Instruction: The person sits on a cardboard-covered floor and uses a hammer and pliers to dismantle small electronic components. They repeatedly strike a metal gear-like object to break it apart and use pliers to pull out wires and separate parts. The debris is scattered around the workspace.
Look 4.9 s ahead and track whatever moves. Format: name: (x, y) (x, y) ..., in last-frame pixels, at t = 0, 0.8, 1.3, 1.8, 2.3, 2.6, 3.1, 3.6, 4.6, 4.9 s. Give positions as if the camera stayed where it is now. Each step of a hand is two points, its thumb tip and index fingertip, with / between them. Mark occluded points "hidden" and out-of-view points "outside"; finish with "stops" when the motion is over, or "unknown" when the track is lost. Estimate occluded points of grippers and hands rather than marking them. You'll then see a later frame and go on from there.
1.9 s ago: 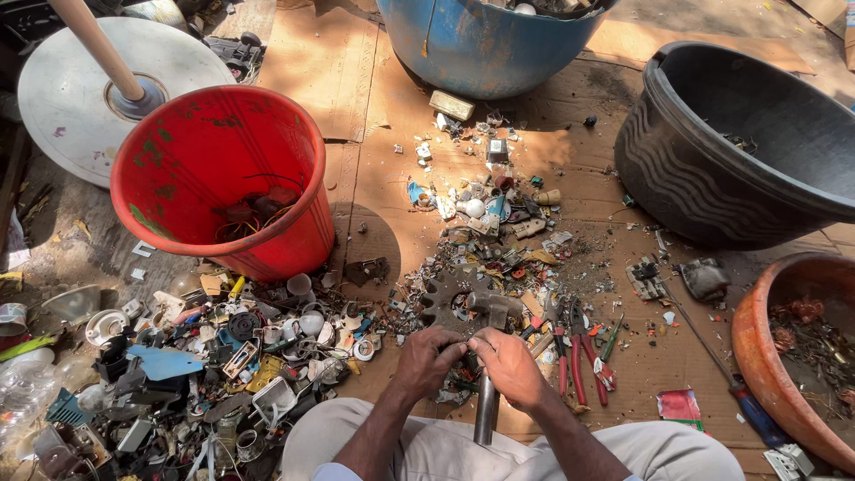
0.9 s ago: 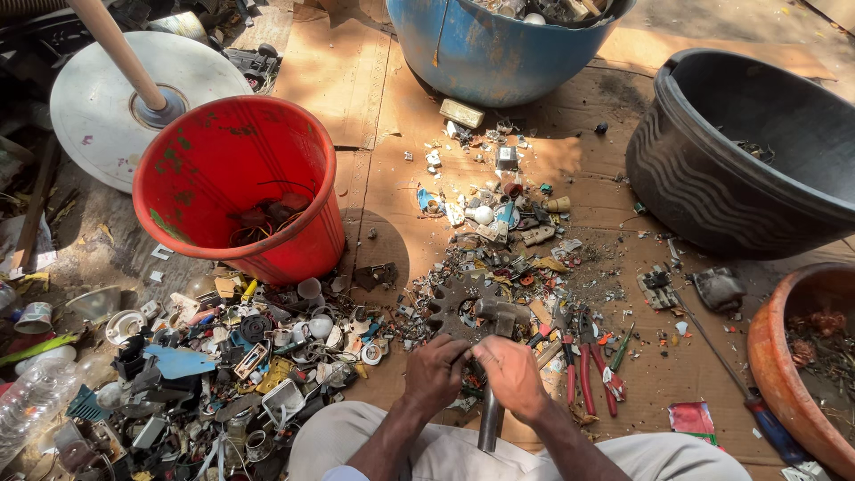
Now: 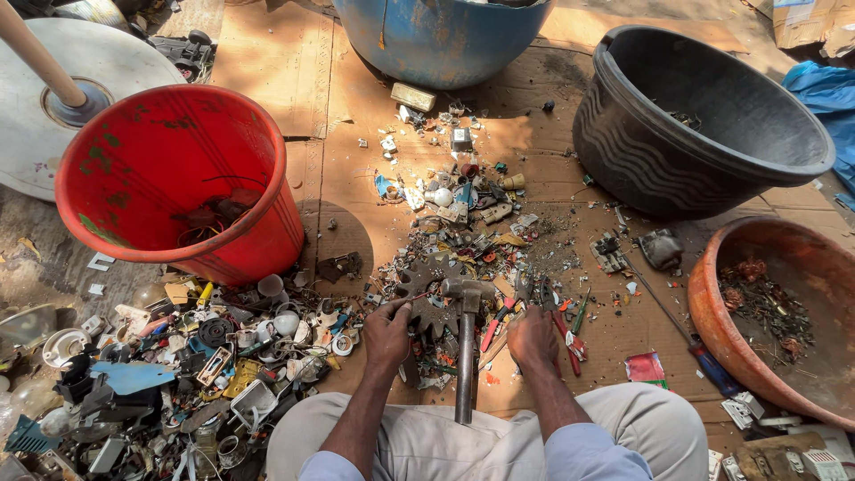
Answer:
red and black handled pliers: (521, 302) (529, 310) (434, 339) (426, 330) (429, 331) (433, 333) (437, 335) (457, 320) (449, 318) (461, 315)
short red wire piece: (413, 297) (408, 292) (401, 288) (404, 300) (407, 300) (412, 302) (416, 301) (398, 295) (400, 316) (406, 309)
left hand: (407, 305)/(407, 299) (397, 302)/(400, 299) (391, 298)/(391, 293) (405, 306)/(404, 299) (408, 307)/(409, 300) (413, 310)/(412, 303) (414, 311)/(418, 307) (397, 297)/(402, 298) (395, 291)/(399, 294) (399, 310)/(402, 282)
right hand: (514, 322)/(533, 312) (537, 345)/(531, 311) (462, 388)/(435, 341) (446, 379)/(430, 351) (444, 373)/(439, 348) (430, 363)/(436, 373) (433, 365)/(444, 373) (453, 357)/(446, 351) (452, 368)/(446, 339) (471, 365)/(446, 315)

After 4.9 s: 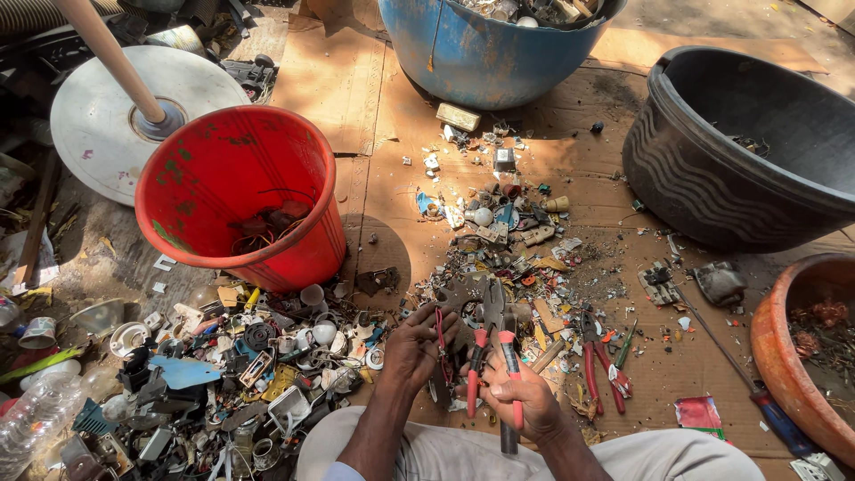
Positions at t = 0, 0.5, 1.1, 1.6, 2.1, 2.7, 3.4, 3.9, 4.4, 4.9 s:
red and black handled pliers: (494, 341) (497, 334) (477, 330) (489, 340) (478, 363) (460, 379) stops
short red wire piece: (440, 329) (453, 331) (458, 327) (458, 347) (441, 323) (447, 325) stops
left hand: (432, 329)/(436, 302) (409, 358)/(427, 318) (372, 272)/(365, 248) (437, 344)/(446, 330) (431, 324)/(437, 331) (426, 321)/(428, 327) stops
right hand: (503, 393)/(479, 339) (482, 368)/(486, 332) (475, 370)/(466, 338) (495, 381)/(479, 344) (485, 405)/(473, 365) (471, 423)/(454, 387) stops

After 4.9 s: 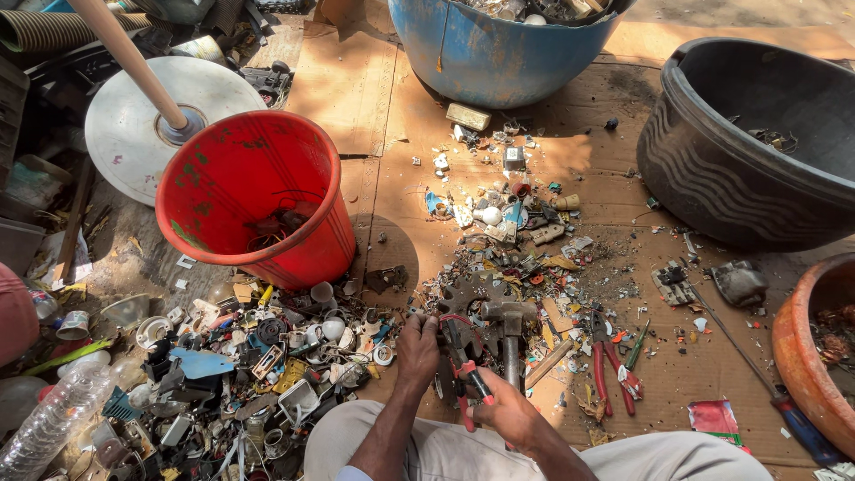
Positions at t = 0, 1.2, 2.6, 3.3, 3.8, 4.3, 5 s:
red and black handled pliers: (464, 369) (470, 360) (468, 356) (461, 358) (460, 359) (457, 369) (476, 386)
left hand: (431, 317)/(435, 325) (441, 315)/(445, 319) (446, 321)/(448, 325) (337, 250)/(342, 247) (257, 197)/(254, 194) (456, 322)/(442, 324) (430, 319)/(440, 325)
right hand: (472, 415)/(457, 378) (476, 406)/(469, 377) (460, 381)/(464, 364) (453, 390)/(452, 368) (453, 388)/(455, 372) (455, 398)/(459, 376) (492, 429)/(482, 407)

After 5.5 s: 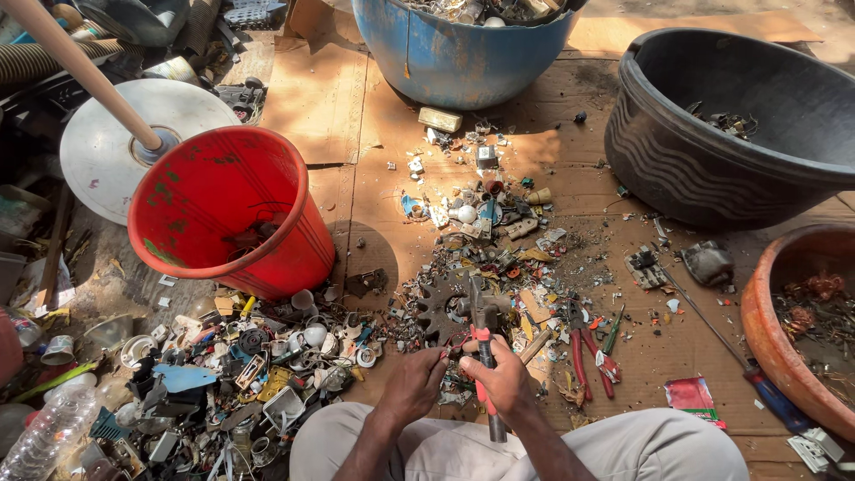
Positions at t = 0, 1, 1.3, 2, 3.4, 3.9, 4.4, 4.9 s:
red and black handled pliers: (481, 334) (476, 338) (448, 374) (448, 371) (471, 349) (475, 340) (477, 342) (471, 368)
short red wire piece: (453, 349) (432, 345) (411, 318) (437, 330) (450, 345) (453, 343) (455, 355) (433, 306)
left hand: (445, 359)/(441, 364) (420, 338)/(416, 342) (391, 322)/(394, 334) (417, 341)/(414, 357) (445, 347)/(453, 345) (453, 353)/(461, 347) (432, 351)/(426, 323) (408, 319)/(414, 336)
right hand: (467, 364)/(468, 351) (474, 369)/(464, 350) (462, 422)/(445, 401) (462, 408)/(451, 374) (460, 363)/(454, 365) (464, 354)/(459, 363) (474, 367)/(477, 370) (478, 401)/(472, 393)

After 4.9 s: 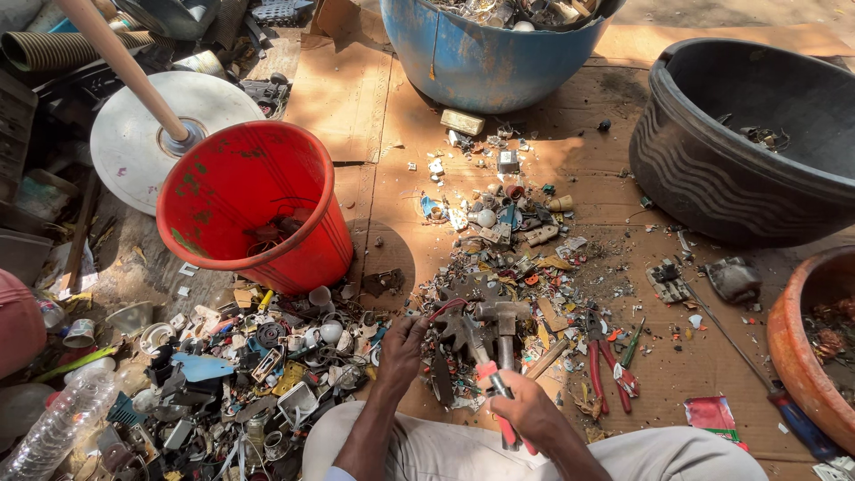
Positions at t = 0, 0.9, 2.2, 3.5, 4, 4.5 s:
red and black handled pliers: (486, 370) (473, 376) (459, 387) (463, 381) (464, 391) (468, 394)
short red wire piece: (450, 306) (468, 341) (457, 355) (417, 314) (412, 314) (440, 337)
left hand: (425, 318)/(430, 335) (447, 344)/(443, 360) (454, 357)/(454, 349) (428, 316)/(437, 323) (425, 312)/(434, 321) (436, 323)/(446, 329)
right hand: (492, 403)/(486, 395) (480, 409)/(477, 403) (459, 399)/(467, 387) (458, 404)/(456, 398) (474, 409)/(470, 398) (453, 381)/(449, 376)

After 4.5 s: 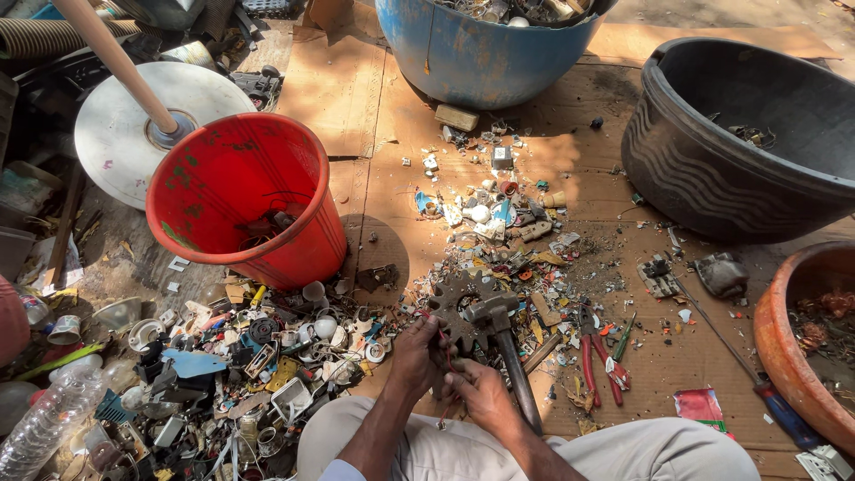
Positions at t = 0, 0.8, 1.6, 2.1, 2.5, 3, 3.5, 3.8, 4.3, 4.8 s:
steel hammer: (510, 355) (510, 355) (510, 355) (510, 355) (507, 353) (488, 355) (492, 342) (468, 353) (473, 352) (484, 354)
short red wire piece: (436, 334) (470, 329) (472, 351) (479, 349) (442, 336) stops
left hand: (431, 319)/(441, 326) (360, 241)/(360, 235) (466, 357)/(459, 361) (467, 358)/(467, 370) (435, 343)/(434, 351) (428, 344)/(425, 354) stops
right hand: (449, 377)/(444, 373) (472, 347)/(462, 340) (482, 344)/(477, 332) (498, 337)/(489, 336) (497, 350)/(509, 340) (483, 353)/(484, 349) (493, 357)/(503, 337) (479, 369)/(491, 349) (481, 371)/(497, 350) (480, 362)/(496, 355)

